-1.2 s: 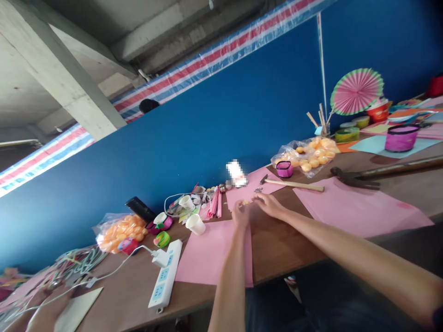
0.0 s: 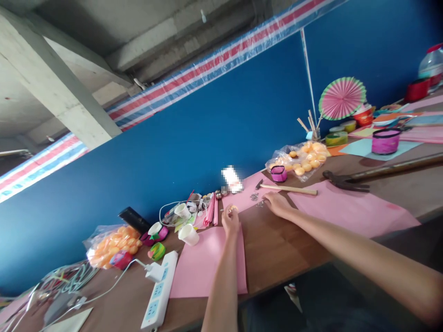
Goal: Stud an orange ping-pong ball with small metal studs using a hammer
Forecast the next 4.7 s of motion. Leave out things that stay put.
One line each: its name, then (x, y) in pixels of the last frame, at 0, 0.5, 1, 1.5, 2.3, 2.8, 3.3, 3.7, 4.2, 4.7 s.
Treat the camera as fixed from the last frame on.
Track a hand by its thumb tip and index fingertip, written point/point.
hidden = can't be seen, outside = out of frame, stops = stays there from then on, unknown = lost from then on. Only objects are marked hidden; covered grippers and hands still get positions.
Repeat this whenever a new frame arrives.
orange ping-pong ball: (233, 210) (245, 205) (236, 199) (249, 207) (247, 210) stops
small hammer with light wooden handle: (285, 188) (285, 188) (285, 188) (285, 188) (280, 190) (270, 197) (268, 206) (268, 204) (268, 207) (267, 207)
left hand: (235, 209)/(233, 204) (246, 207)/(245, 200) (237, 200)/(232, 195) (251, 208)/(247, 203) (251, 211)/(243, 205) (248, 209)/(241, 204) (248, 209)/(244, 206) (249, 209)/(244, 205) (252, 210)/(246, 208) (250, 210)/(248, 212)
right hand: (266, 200)/(262, 199) (265, 203)/(262, 204) (265, 203)/(262, 202) (263, 195)/(259, 194) (282, 194)/(283, 193) (276, 199)/(269, 195) (278, 208)/(267, 200) (277, 207)/(265, 198) (276, 209)/(263, 202) (277, 214)/(264, 204)

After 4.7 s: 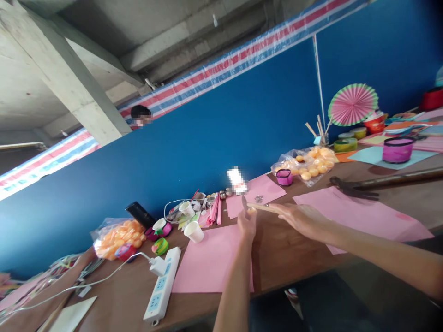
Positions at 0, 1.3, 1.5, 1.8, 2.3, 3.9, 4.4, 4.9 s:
small hammer with light wooden handle: (272, 209) (275, 207) (274, 209) (274, 208) (274, 210) hidden (297, 194) (299, 194)

